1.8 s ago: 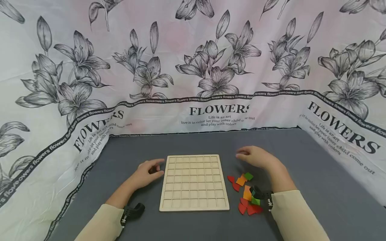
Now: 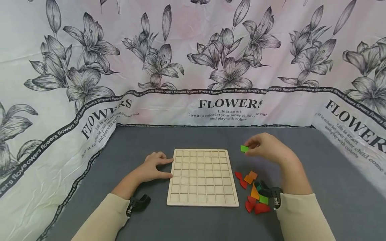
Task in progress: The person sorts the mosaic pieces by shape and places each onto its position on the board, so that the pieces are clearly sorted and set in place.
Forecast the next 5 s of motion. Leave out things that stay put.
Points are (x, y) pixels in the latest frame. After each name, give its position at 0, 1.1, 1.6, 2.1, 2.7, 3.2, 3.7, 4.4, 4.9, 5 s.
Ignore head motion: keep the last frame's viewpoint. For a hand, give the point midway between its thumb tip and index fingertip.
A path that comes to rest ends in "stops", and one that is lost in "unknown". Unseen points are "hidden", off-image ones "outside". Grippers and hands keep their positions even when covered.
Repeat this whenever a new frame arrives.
green square tile: (244, 149) (202, 147) (193, 154) (187, 164) stops
right hand: (247, 150) (206, 147) (196, 154) (192, 163) (190, 166) (192, 166) (191, 166) (210, 149) (236, 142) (240, 143)

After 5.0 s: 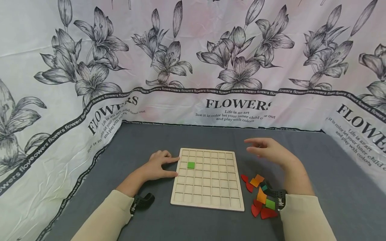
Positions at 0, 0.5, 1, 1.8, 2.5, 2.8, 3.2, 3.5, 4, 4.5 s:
salmon-orange square tile: (259, 178) (259, 178) (259, 178) (255, 158) (237, 140) (221, 142) (207, 152) (200, 159) (199, 166) (199, 165)
right hand: (247, 145) (262, 161) (262, 177) (258, 161) (240, 142) (225, 145) (211, 153) (204, 160) (201, 167) (205, 164)

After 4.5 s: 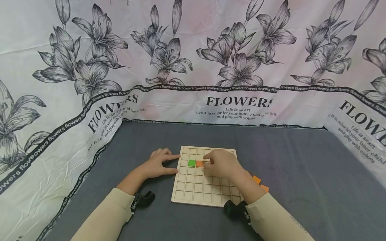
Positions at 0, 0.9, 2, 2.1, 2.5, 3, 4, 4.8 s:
bright orange square tile: (257, 179) (257, 179) (255, 180) (255, 180) (256, 176) (246, 153) (208, 164) (208, 164)
right hand: (206, 162) (240, 149) (255, 180) (255, 180) (261, 176) (250, 155) (213, 164) (225, 156)

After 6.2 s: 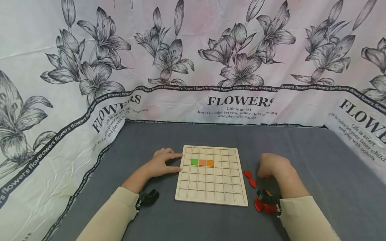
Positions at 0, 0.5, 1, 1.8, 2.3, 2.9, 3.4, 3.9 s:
bright orange square tile: (264, 193) (264, 193) (264, 193) (264, 193) (264, 193) (264, 193) (264, 193) (257, 184)
right hand: (268, 173) (247, 154) (224, 160) (221, 159) (253, 162) (265, 177) (270, 191) (265, 185)

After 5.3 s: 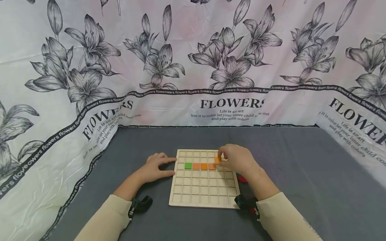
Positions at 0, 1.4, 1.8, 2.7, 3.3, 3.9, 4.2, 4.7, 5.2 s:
green square tile: hidden (261, 184) (261, 184) (241, 172) (229, 164) (228, 166) stops
red quarter-circle tile: (234, 173) (234, 173) (234, 173) (234, 173) hidden hidden hidden (237, 160) (239, 151)
right hand: (221, 161) (229, 163) (257, 174) (250, 162) (228, 167) (232, 165) (229, 168) (240, 162) (242, 152)

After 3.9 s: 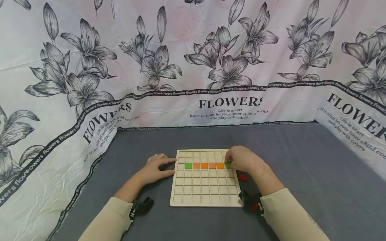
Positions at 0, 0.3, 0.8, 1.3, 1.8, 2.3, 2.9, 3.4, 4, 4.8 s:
red quarter-circle tile: hidden hidden (237, 159) (238, 150) (209, 146) (188, 172) stops
red quarter-circle tile: (244, 178) (244, 178) (244, 178) (244, 178) (244, 178) (244, 178) (244, 178) (244, 178) (240, 163) (221, 147)
right hand: (232, 164) (229, 167) (240, 161) (242, 151) (212, 148) (191, 172) (196, 168) (238, 163) (246, 166) (224, 148)

